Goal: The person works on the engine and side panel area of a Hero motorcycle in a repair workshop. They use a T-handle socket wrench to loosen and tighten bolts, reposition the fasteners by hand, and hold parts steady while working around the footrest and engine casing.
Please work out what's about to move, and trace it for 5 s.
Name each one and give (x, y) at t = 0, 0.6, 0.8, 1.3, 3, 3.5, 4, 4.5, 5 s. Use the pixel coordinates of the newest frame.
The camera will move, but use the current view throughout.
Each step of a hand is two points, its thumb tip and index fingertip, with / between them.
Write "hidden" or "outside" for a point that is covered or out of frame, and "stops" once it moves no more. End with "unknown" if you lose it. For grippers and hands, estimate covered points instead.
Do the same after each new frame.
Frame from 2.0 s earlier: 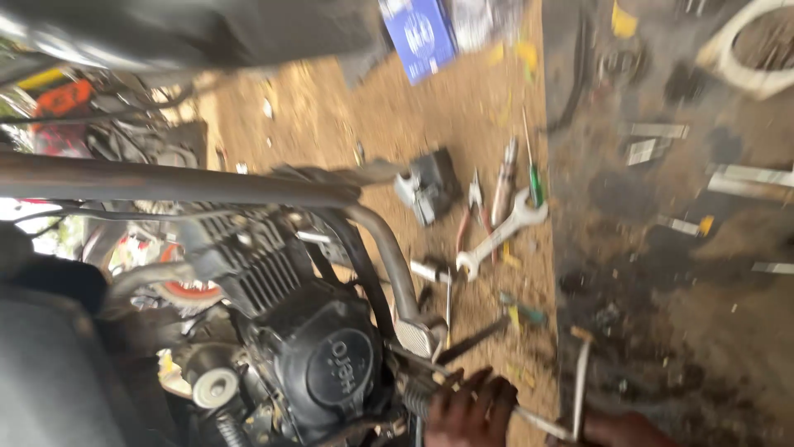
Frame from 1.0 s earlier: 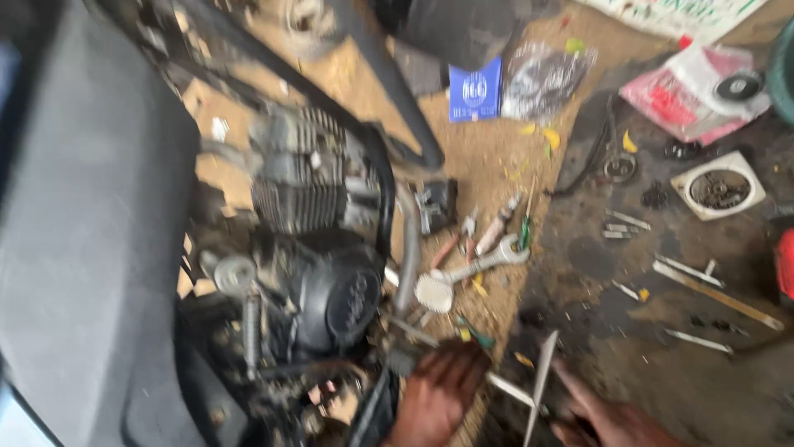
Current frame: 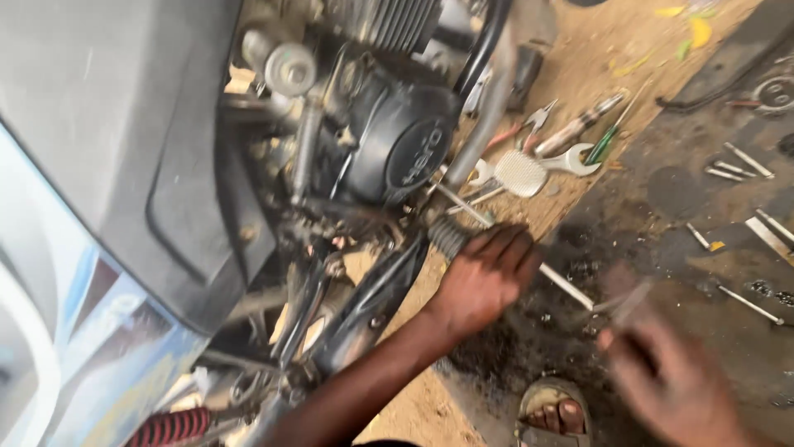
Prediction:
silver T-handle socket wrench: (533, 263) (534, 255) (528, 258) (528, 258) (488, 247) (495, 250) (531, 268) (508, 356) (458, 408)
left hand: (517, 264)/(528, 250) (517, 258)/(524, 243) (509, 254)/(520, 239) (510, 251)/(520, 238) (483, 235)/(477, 227) (493, 236)/(488, 226) (547, 293)/(551, 274) (548, 413)/(535, 397) (470, 438)/(471, 419)
right hand: (601, 367)/(594, 333) (609, 362)/(612, 312) (589, 382)/(577, 329) (599, 387)/(591, 370) unknown

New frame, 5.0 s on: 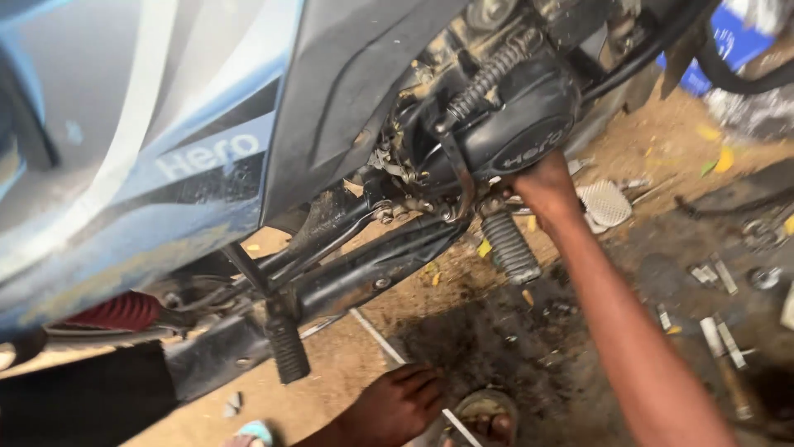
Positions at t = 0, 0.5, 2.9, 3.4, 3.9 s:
silver T-handle socket wrench: (422, 385) (397, 373) (473, 341) stops
orange-handled circlip pliers: (562, 170) (562, 170) (562, 170) (584, 172) (706, 257)
left hand: (432, 414)/(436, 398) (421, 393)/(418, 389) unknown
right hand: (495, 173)/(503, 151) (488, 166)/(493, 155) (556, 220)/(553, 205) (566, 195)/(553, 185) (666, 267)/(661, 232)

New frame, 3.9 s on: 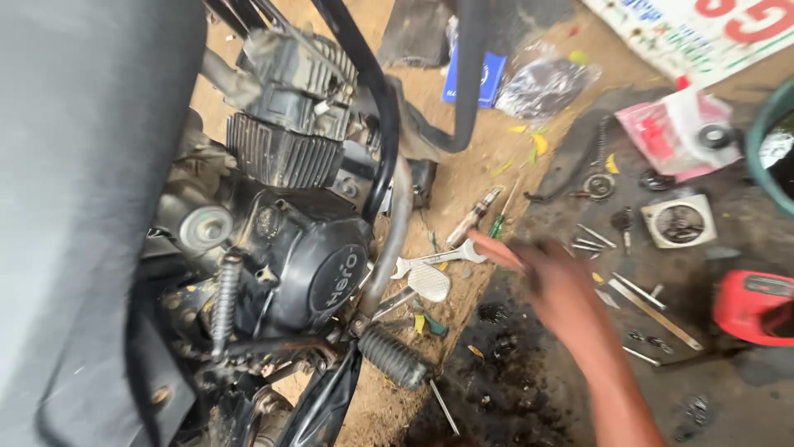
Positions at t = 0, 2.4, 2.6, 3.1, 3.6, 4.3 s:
orange-handled circlip pliers: (527, 261) (573, 304) (552, 331) (437, 311) (234, 297) hidden
kick-start lever with ribbed grip: (220, 351) (220, 351) (220, 351) (260, 305) hidden hidden
right hand: (524, 273)/(501, 247) (574, 323)/(556, 330) (547, 349)/(535, 353) (442, 316)/(427, 314) (248, 317)/(241, 311) (243, 295)/(230, 321)

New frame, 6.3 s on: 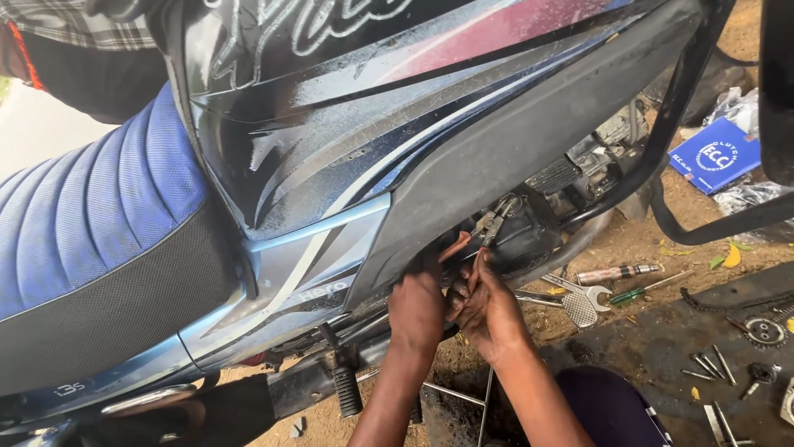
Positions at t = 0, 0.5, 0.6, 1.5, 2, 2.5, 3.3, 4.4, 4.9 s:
orange-handled circlip pliers: (481, 242) (481, 242) (480, 240) (478, 245) (478, 247) (486, 248) (699, 374) (645, 373) (645, 373)
kick-start lever with ribbed grip: (429, 263) (428, 266) (428, 266) (431, 271) (431, 270) (441, 267) (543, 297) (517, 305) (525, 322)
left hand: (426, 294)/(430, 288) (428, 286)/(428, 294) (428, 288)/(426, 293) (431, 291)/(435, 269) (431, 288)/(436, 268) (448, 299)/(454, 287) (568, 324)/(558, 299) (539, 356)/(540, 331) (545, 355)/(546, 329)
right hand: (485, 255)/(467, 278) (496, 255)/(473, 285) (496, 255)/(474, 285) (498, 256)/(477, 288) (497, 258)/(476, 290) (508, 257)/(498, 293) (694, 359)/(687, 354) (554, 235)/(564, 211) (531, 197)/(510, 197)

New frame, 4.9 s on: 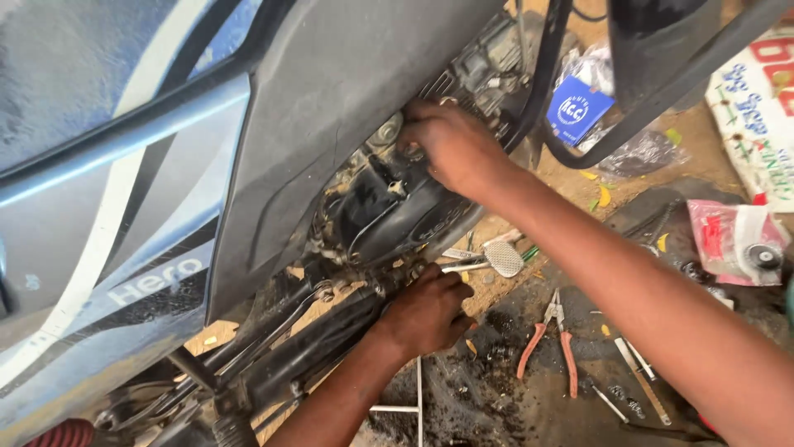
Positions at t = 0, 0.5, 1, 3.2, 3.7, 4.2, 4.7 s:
black oil filler cap with dipstick: (413, 144) (416, 150) (407, 157) (397, 164) (403, 164) (411, 161) (408, 157)
right hand: (423, 144)/(402, 147) (438, 135)/(408, 112) (412, 152)/(411, 160) (418, 162)/(419, 118) (422, 173)/(426, 97) (417, 158)/(424, 104) (419, 143)/(423, 106)

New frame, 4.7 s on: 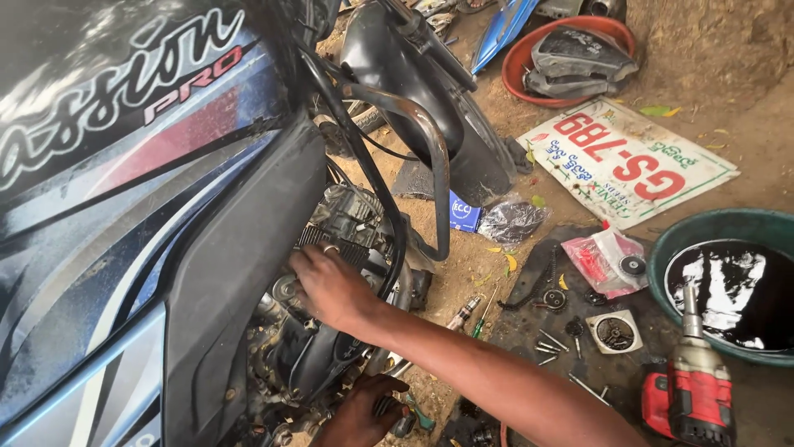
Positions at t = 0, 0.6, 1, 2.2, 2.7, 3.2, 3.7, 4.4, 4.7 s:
dark steel T-handle wrench: hidden (554, 252) (554, 252) (592, 243) (559, 234) (495, 335) outside outside outside
black oil filler cap with dipstick: (310, 296) (562, 355) (560, 363) (536, 381) (536, 381) (536, 381) (536, 381) (536, 381) hidden
kick-start lever with ribbed grip: (382, 405) (403, 405) (399, 410) outside (321, 425) (272, 359) stops
left hand: (407, 413)/(404, 392) (419, 418)/(417, 388) (412, 427)/(414, 385) outside (351, 407)/(363, 410) (369, 332)/(338, 299) outside/(281, 428) (285, 435)/(282, 413) (296, 440)/(301, 428)
right hand: (304, 286)/(299, 263) (544, 376)/(532, 341) (541, 368)/(541, 341) (620, 263)/(629, 247) (570, 208)/(584, 214) (506, 314)/(504, 303) outside/(178, 445) outside/(160, 439) outside

